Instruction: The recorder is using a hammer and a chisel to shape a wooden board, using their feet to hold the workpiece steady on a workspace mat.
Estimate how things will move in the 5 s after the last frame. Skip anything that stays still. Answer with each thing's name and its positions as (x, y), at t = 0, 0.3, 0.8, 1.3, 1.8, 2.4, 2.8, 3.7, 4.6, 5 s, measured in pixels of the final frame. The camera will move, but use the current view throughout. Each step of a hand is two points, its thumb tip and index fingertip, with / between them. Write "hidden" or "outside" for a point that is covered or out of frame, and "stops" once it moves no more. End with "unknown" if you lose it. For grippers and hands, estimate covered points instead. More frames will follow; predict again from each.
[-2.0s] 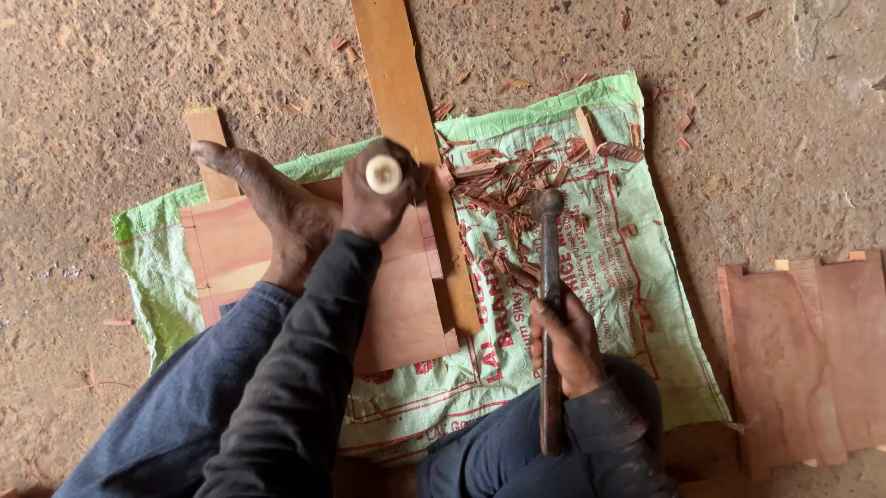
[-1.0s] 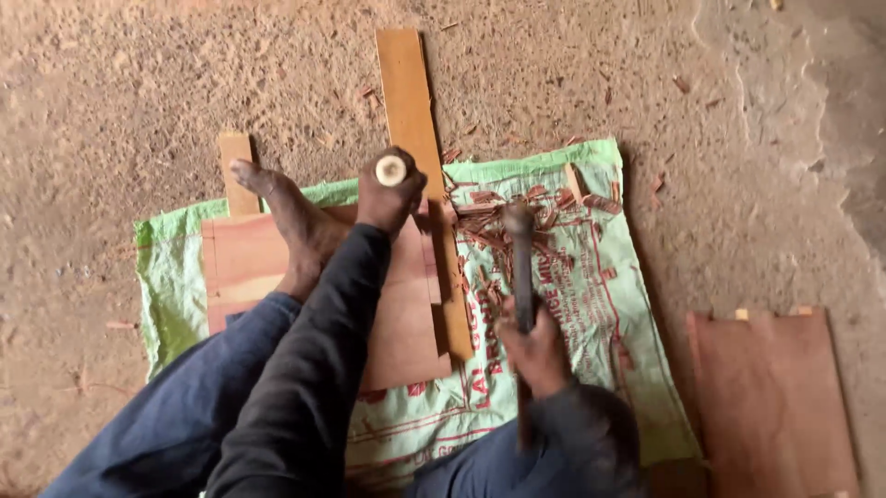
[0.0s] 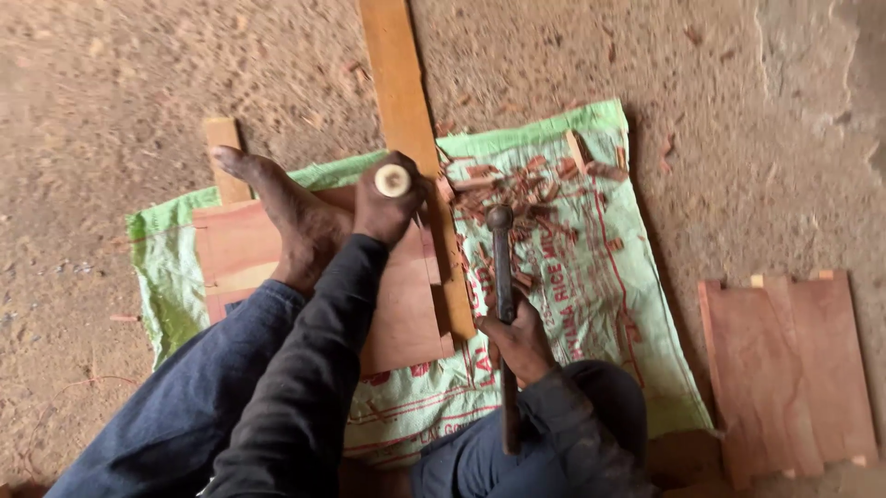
claw hammer with dark handle: (504, 304) (753, 240) (516, 299) (516, 303) (514, 298) (733, 240) (490, 226) (538, 281) (544, 284) (550, 283)
chisel with pale wooden handle: (393, 183) (400, 190) (390, 164) (389, 215) (402, 219) (414, 205) (404, 198) (374, 147) (405, 116) (445, 134)
left hand: (424, 187)/(414, 184) (432, 193)/(417, 188) (418, 168)/(410, 166) (422, 211)/(411, 211) (433, 218)/(422, 216) (446, 209)/(432, 200) (434, 203)/(422, 178) (419, 143)/(397, 148) (445, 122)/(428, 119) (483, 133)/(463, 136)
right hand: (482, 321)/(490, 306) (572, 234)/(610, 196) (487, 316)/(497, 298) (493, 312)/(500, 300) (491, 310)/(493, 286) (545, 256)/(566, 232) (500, 269)/(507, 230) (513, 279)/(525, 274) (516, 282)/(528, 276) (522, 288)/(533, 278)

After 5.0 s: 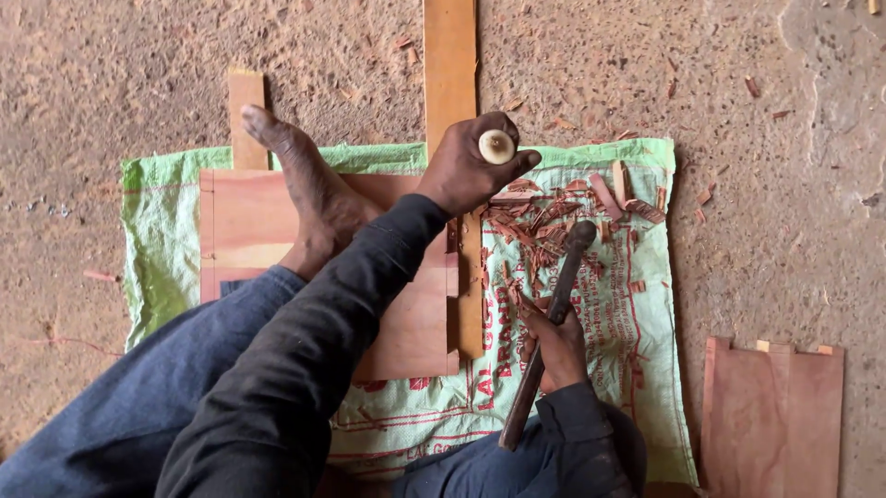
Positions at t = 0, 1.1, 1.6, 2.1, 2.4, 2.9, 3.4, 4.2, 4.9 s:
claw hammer with dark handle: (556, 315) (559, 313) (616, 235) (644, 207) (538, 222) (538, 337) (531, 336) (651, 281) (542, 330)
chisel with pale wooden handle: (494, 148) (490, 159) (493, 165) (486, 161) (478, 164) (483, 153) (482, 162) (488, 173) (470, 151)
left hand: (538, 157)/(512, 154) (519, 175)/(502, 165) (519, 182)/(507, 169) (513, 180)/(499, 168) (508, 178)/(503, 160) (517, 168)/(496, 163) (511, 177)/(494, 173) (513, 192)/(500, 182) (502, 166)/(489, 156)
right hand: (528, 315)/(539, 306) (530, 312)/(544, 306) (563, 268)/(597, 237) (600, 261)/(629, 227) (537, 249)/(555, 223) (512, 335)/(523, 327) (505, 336)/(514, 324) (599, 301)/(618, 286) (510, 340)/(523, 323)

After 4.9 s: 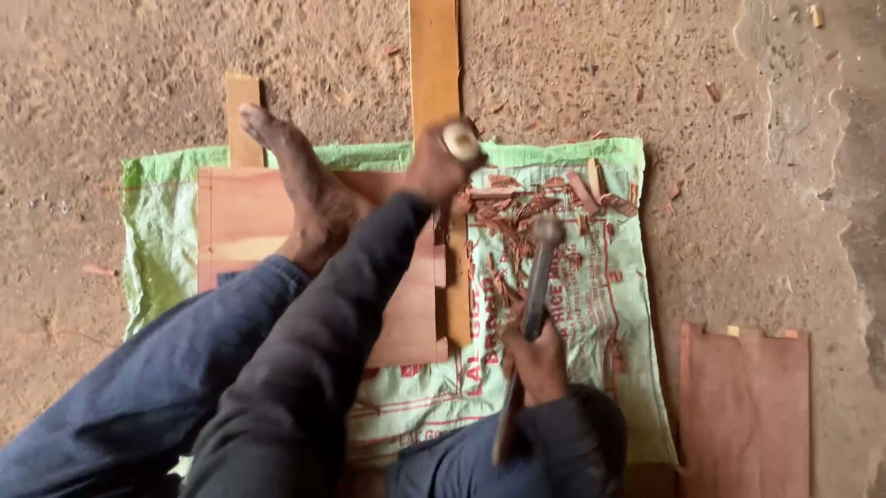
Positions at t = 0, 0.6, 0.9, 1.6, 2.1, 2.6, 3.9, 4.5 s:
claw hammer with dark handle: (532, 318) (519, 319) (521, 319) (548, 299) (512, 238) (528, 274) (534, 302) (526, 278)
chisel with pale wooden handle: (460, 144) (477, 165) (477, 167) (476, 182) (453, 185) (452, 155) (467, 176) (444, 167)
left hand: (491, 158)/(478, 149) (501, 178)/(485, 173) (502, 183)/(487, 175) (499, 199)/(489, 186) (475, 207)/(474, 181) (482, 168)/(473, 156) (488, 190)/(476, 183) (469, 179)/(461, 155)
right hand: (501, 329)/(514, 312) (497, 318)/(506, 311) (497, 320)/(507, 313) (516, 305)/(529, 290) (515, 279)/(532, 259) (502, 296)/(517, 284) (503, 309)/(517, 295) (496, 290)/(509, 277)

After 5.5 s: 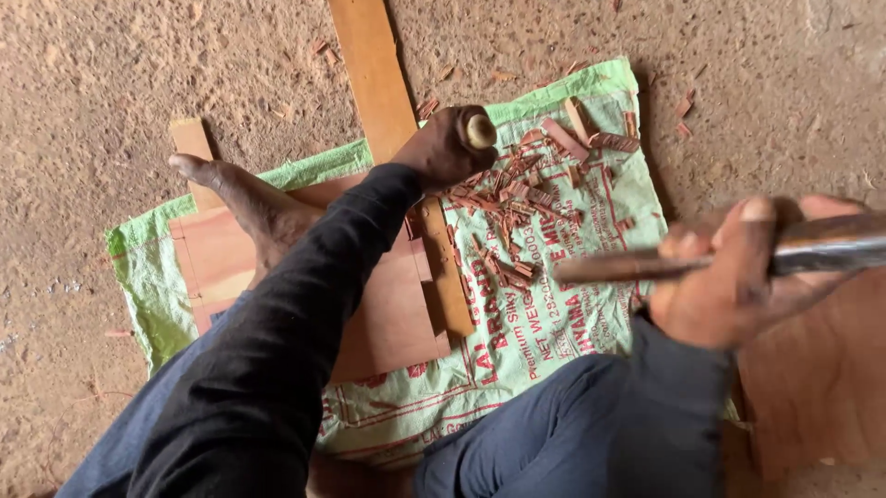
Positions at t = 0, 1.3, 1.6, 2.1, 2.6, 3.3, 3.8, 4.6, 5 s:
claw hammer with dark handle: (817, 252) (545, 249) (802, 211) (530, 281) (527, 277) (545, 265) (582, 256) (524, 266) (522, 266)
chisel with pale wooden handle: (476, 134) (418, 123) (423, 138) (348, 99) (435, 135) (457, 153) (435, 132) (400, 151) (422, 157)
left hand: (499, 159)/(489, 134) (448, 139)/(434, 135) (453, 158)/(444, 145) (380, 74)/(381, 77) (472, 152)/(449, 147) (485, 174)/(469, 152) (466, 152)/(451, 144) (435, 168)/(416, 161) (454, 171)/(434, 166)
right hand: (714, 217)/(718, 220) (515, 260)/(530, 244) (570, 197)/(589, 172) (500, 291)/(511, 271) (497, 278)/(508, 265) (515, 272)/(529, 257) (539, 266)/(559, 249) (492, 272)/(508, 266) (492, 273)/(507, 265)

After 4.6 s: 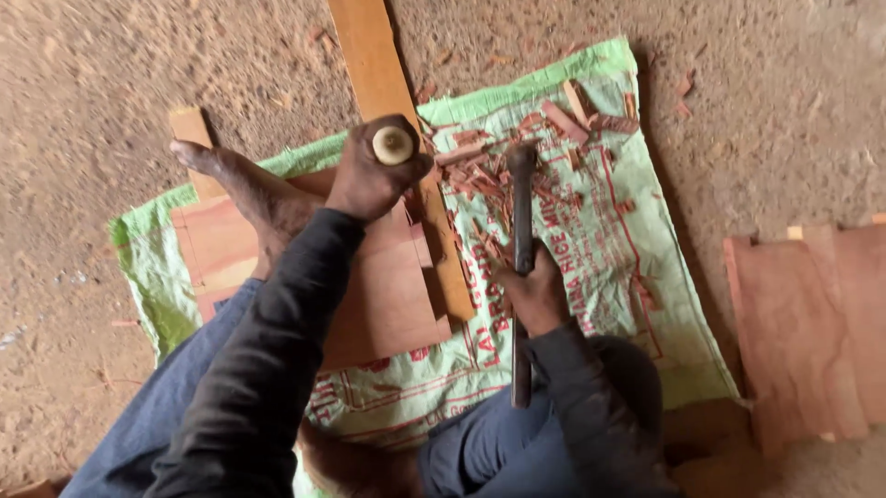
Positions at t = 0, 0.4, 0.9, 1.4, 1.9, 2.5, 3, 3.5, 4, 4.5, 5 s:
claw hammer with dark handle: (523, 259) (514, 258) (622, 206) (505, 274) (551, 253) (596, 236) (527, 239) (529, 236) (525, 241) (568, 205) (497, 257)
chisel with pale wooden handle: (393, 147) (415, 152) (421, 167) (331, 136) (468, 148) (475, 164) (478, 165) (416, 163) (414, 154) (428, 173) (360, 136)
left hand: (429, 163)/(409, 156) (448, 165)/(428, 161) (450, 186)/(436, 178) (363, 114)/(369, 132) (495, 168)/(481, 150) (496, 188)/(488, 157) (495, 190)/(487, 145) (452, 177)/(435, 171) (454, 166)/(431, 163) (457, 191)/(442, 179) (430, 151)/(419, 145)
right hand: (491, 266)/(507, 259) (491, 266)/(506, 258) (568, 235)/(601, 203) (489, 286)/(497, 265) (510, 263)/(522, 252) (543, 257)/(561, 242) (502, 248)/(516, 235) (501, 247)/(513, 235) (500, 249)/(513, 237) (538, 239)/(561, 209) (485, 270)/(494, 254)

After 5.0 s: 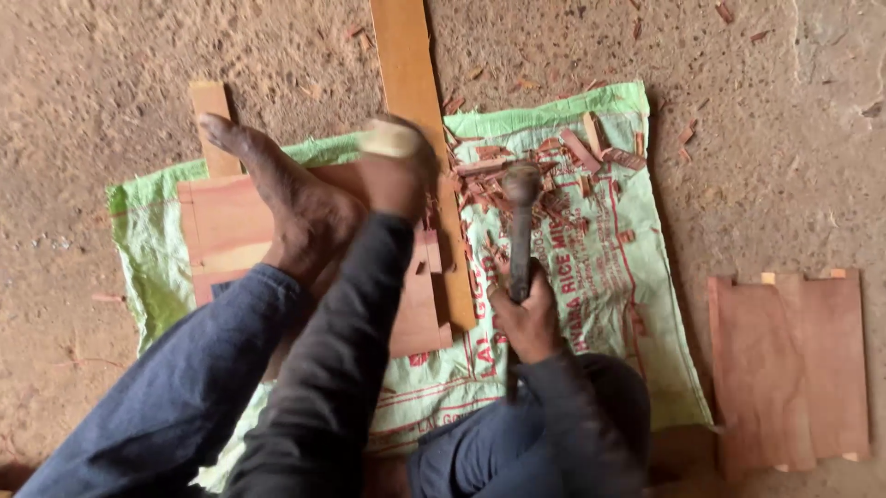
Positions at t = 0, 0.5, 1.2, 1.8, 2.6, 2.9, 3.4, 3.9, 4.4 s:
claw hammer with dark handle: (519, 270) (532, 277) (530, 275) (536, 259) (583, 272) (604, 267) stops
chisel with pale wooden handle: (390, 142) (457, 151) (390, 116) (438, 138) (588, 249) (540, 362) (601, 306) (602, 328) (602, 328)
pile of reddish wood chips: (509, 192) (509, 192) (509, 192) (509, 192) (509, 192) (509, 192) (509, 192) (509, 192) (538, 182)
left hand: (456, 165)/(445, 158) (483, 178)/(462, 175) (425, 116)/(413, 119) (484, 169)/(463, 164) (472, 174)/(464, 167) (483, 353)/(523, 297) (378, 377)/(386, 346) (243, 241)/(219, 239) (253, 295)/(255, 292)
right hand: (491, 284)/(501, 269) (502, 277)/(514, 273) (501, 277)/(514, 270) (510, 271)/(521, 261) (536, 254)/(562, 238) (469, 281)/(487, 244) (546, 234)/(562, 212) (512, 223)/(517, 207) (444, 180)/(442, 179)

